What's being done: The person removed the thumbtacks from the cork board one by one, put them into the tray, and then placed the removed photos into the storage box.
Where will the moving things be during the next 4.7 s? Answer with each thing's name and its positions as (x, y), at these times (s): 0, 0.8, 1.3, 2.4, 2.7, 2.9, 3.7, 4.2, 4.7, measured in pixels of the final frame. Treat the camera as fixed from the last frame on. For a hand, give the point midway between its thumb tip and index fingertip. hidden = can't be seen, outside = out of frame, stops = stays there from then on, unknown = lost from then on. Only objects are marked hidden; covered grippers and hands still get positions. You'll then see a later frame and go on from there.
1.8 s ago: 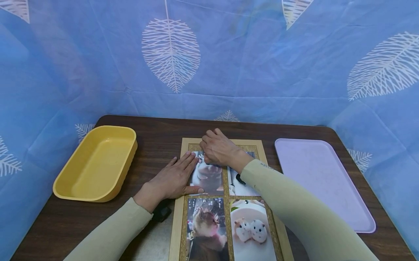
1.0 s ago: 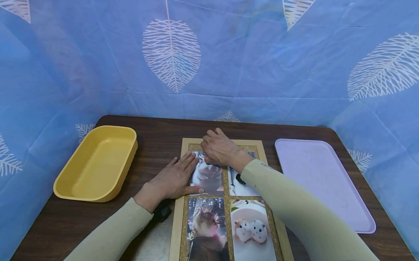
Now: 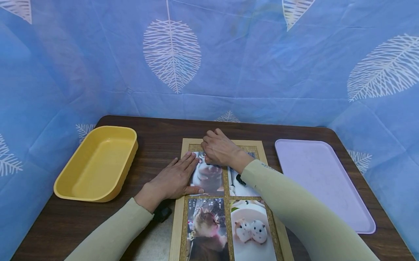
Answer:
small metal thumbtack: hidden hidden hidden hidden hidden hidden hidden (216, 151) (236, 154)
right hand: (211, 152) (211, 152) (211, 152) (209, 149) (211, 151) (212, 152) (215, 152) (224, 151) (243, 154)

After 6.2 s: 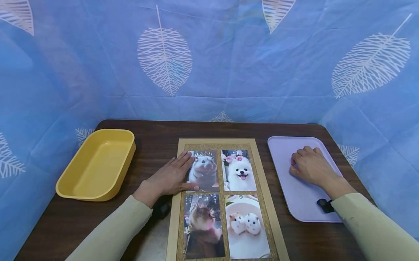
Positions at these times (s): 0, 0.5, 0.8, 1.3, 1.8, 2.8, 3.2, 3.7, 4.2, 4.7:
right hand: (299, 166) (301, 167) (301, 166) (299, 162) (295, 156) (264, 174) (258, 173) (233, 167) (179, 174) (154, 184)

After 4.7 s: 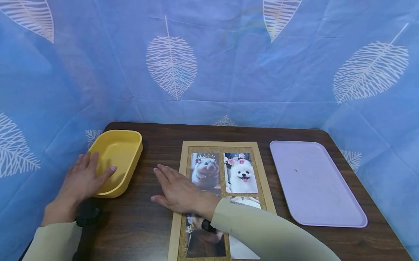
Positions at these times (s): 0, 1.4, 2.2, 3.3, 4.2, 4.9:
yellow plastic storage box: (110, 164) (140, 175) (143, 177) (136, 177) stops
right hand: (158, 182) (157, 195) (160, 202) (220, 166) (223, 171) unknown

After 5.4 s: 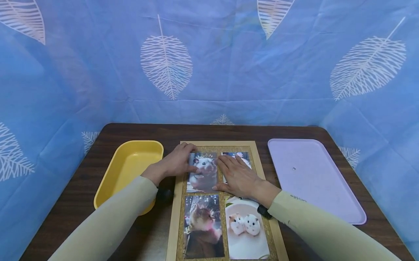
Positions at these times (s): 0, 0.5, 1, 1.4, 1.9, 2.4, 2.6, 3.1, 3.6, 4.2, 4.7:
photo of a white hamster with a crown: (202, 173) (203, 173) (202, 172) (203, 172) (203, 171) (203, 170) (203, 170) (203, 170) (201, 167) (198, 161) (190, 160)
left hand: (204, 159) (202, 155) (201, 157) (202, 156) (204, 154) (203, 153) (203, 152) (201, 153) (200, 151) (194, 147) (186, 146)
right hand: (219, 173) (220, 173) (220, 173) (219, 174) (220, 174) (219, 173) (220, 173) (220, 173) (226, 173) (240, 173) (252, 176)

